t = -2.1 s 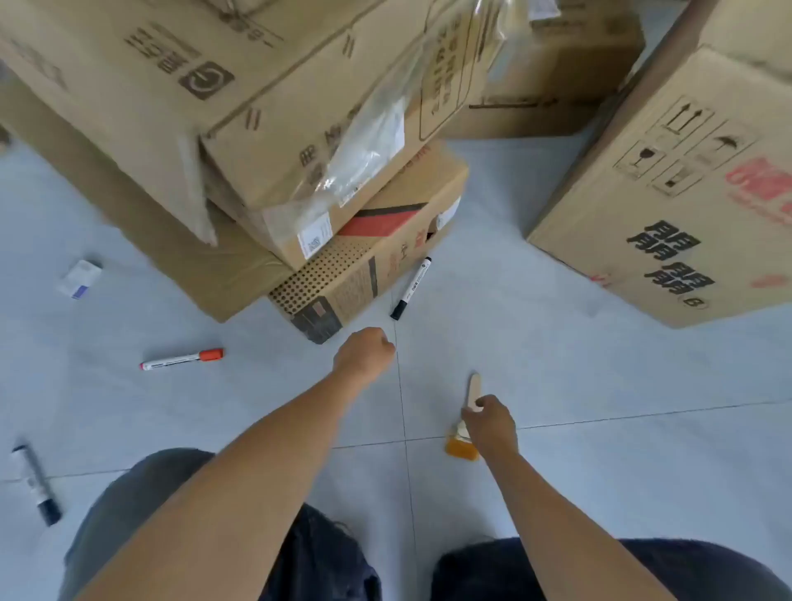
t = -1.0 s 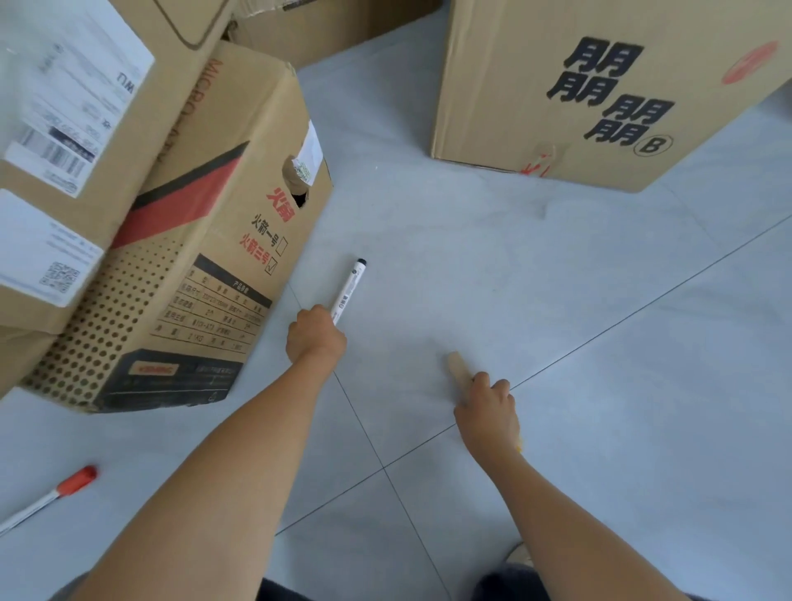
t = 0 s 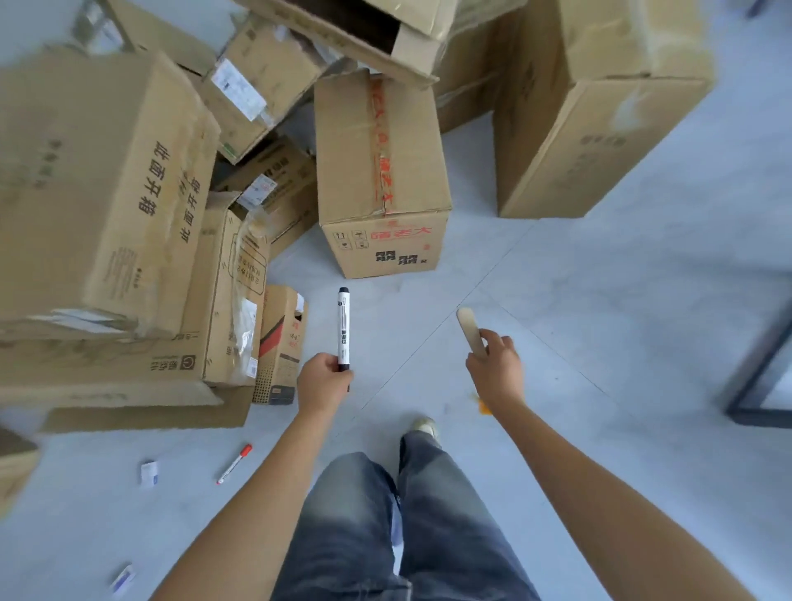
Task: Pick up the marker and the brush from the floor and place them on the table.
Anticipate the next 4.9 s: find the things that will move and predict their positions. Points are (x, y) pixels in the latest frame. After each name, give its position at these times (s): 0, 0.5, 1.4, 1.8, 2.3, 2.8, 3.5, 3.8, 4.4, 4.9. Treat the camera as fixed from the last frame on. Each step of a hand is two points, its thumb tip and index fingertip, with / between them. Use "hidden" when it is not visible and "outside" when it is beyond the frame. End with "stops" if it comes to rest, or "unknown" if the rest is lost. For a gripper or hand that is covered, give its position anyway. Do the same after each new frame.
white marker with black cap: (344, 335) (479, 381) outside outside outside outside outside outside outside outside
wooden brush with orange bristles: (479, 357) (603, 466) outside outside outside outside outside outside outside outside
left hand: (348, 376)/(349, 374) (451, 411)/(458, 416) outside outside outside outside outside outside outside outside
right hand: (481, 355)/(475, 333) (575, 479)/(582, 466) outside outside outside outside outside outside outside outside

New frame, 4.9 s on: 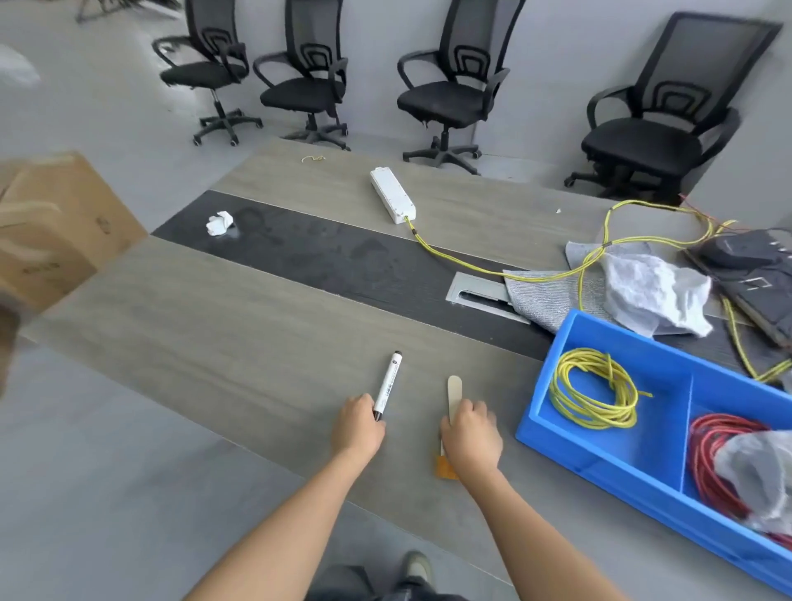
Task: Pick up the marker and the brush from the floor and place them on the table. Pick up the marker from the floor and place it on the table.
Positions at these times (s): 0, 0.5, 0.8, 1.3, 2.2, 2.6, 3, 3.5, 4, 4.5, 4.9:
left hand: (378, 419)/(374, 414) (293, 481)/(278, 470) outside outside unknown
right hand: (457, 415)/(464, 414) (385, 444)/(385, 426) (281, 528)/(287, 506) outside outside outside outside outside outside outside outside

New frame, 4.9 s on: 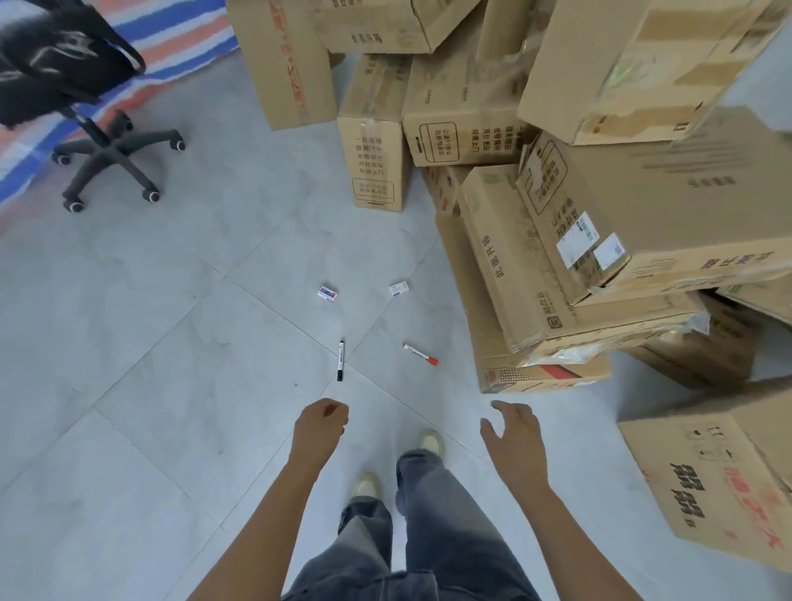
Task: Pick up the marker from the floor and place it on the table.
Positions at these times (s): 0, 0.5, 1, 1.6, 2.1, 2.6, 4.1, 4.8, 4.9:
white marker with black cap: (340, 359) (340, 359) (340, 359) (341, 358) (345, 354) (358, 280) outside hidden hidden
white marker with red cap: (421, 354) (421, 354) (421, 354) (419, 354) (406, 355) (427, 304) outside hidden hidden
left hand: (342, 409)/(348, 418) (333, 331)/(334, 340) (336, 361)/(327, 357) (343, 369)/(336, 365) (338, 369)/(337, 365) (349, 303)/(346, 294) outside unknown
right hand: (484, 413)/(491, 395) (449, 321)/(453, 313) (413, 350)/(415, 339) (431, 371)/(430, 364) (420, 363)/(418, 355) (438, 324)/(438, 311) outside unknown

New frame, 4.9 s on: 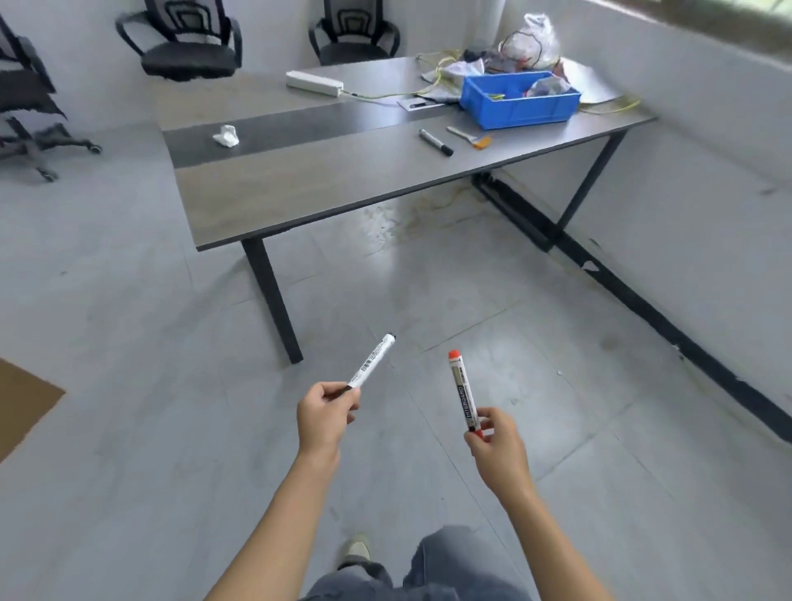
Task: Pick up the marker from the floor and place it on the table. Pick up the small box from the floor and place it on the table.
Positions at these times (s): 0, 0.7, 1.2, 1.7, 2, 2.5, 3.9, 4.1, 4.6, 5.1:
white marker with black cap: (364, 371) (445, 231) (400, 142) (375, 132) (381, 136) (403, 138) (422, 140) (422, 140) hidden hidden
white marker with red cap: (467, 397) (501, 242) (460, 180) (431, 148) (422, 138) (428, 139) (428, 139) (428, 139) hidden hidden
left hand: (354, 394)/(350, 393) (435, 253)/(436, 248) (398, 164)/(397, 158) (373, 154)/(375, 147) (377, 155)/(380, 151) (405, 156)/(404, 150) (381, 201)/(377, 206) (365, 233)/(368, 240) (357, 421)/(358, 411) outside
right hand: (469, 435)/(468, 420) (504, 267)/(501, 257) (469, 195)/(464, 192) (440, 157)/(438, 161) (433, 142)/(429, 144) (433, 164)/(434, 151) (407, 165)/(402, 174) (385, 210)/(375, 207) (329, 342)/(300, 341) (158, 580)/outside

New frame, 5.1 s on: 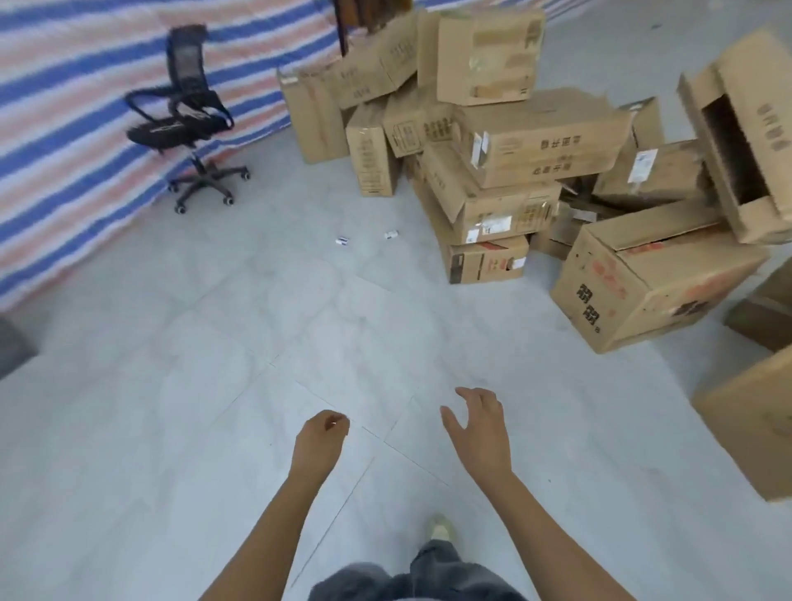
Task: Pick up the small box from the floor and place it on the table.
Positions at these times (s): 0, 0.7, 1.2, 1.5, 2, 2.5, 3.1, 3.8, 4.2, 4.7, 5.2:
small blue and white box: (342, 240) (342, 240) (342, 240) (342, 240) (342, 240) (342, 240) (342, 240) (342, 240) (343, 241) (346, 237) (338, 179)
small white box: (391, 234) (391, 234) (391, 234) (391, 234) (391, 234) (391, 234) (391, 234) (391, 234) (391, 235) (385, 238) (374, 177)
left hand: (341, 420)/(350, 425) (326, 312)/(334, 314) (325, 229)/(330, 232) (332, 183)/(337, 186) (322, 162)/(326, 162) (308, 135)/(309, 134) (332, 182)/(332, 186) (345, 233)/(340, 232) (349, 244)/(336, 238) (350, 239)/(341, 234) (343, 179)/(335, 177)
right hand: (444, 405)/(457, 385) (410, 302)/(417, 292) (391, 221)/(397, 217) (386, 168)/(391, 165) (375, 145)/(377, 144) (350, 131)/(356, 132) (365, 179)/(369, 179) (384, 232)/(392, 229) (384, 238)/(389, 233) (381, 239)/(386, 234) (367, 176)/(375, 172)

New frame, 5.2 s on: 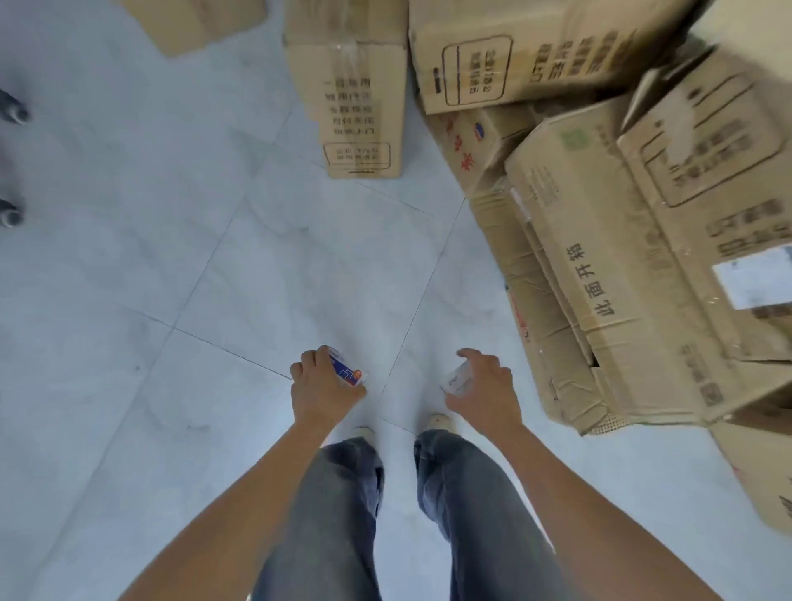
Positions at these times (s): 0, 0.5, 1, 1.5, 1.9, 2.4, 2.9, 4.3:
small blue and white box: (343, 369) (438, 335) outside outside hidden hidden hidden hidden
small white box: (460, 379) outside outside hidden hidden hidden hidden hidden
left hand: (359, 376)/(327, 349) (458, 368)/(437, 287) outside outside unknown
right hand: (447, 391)/(456, 349) outside unknown

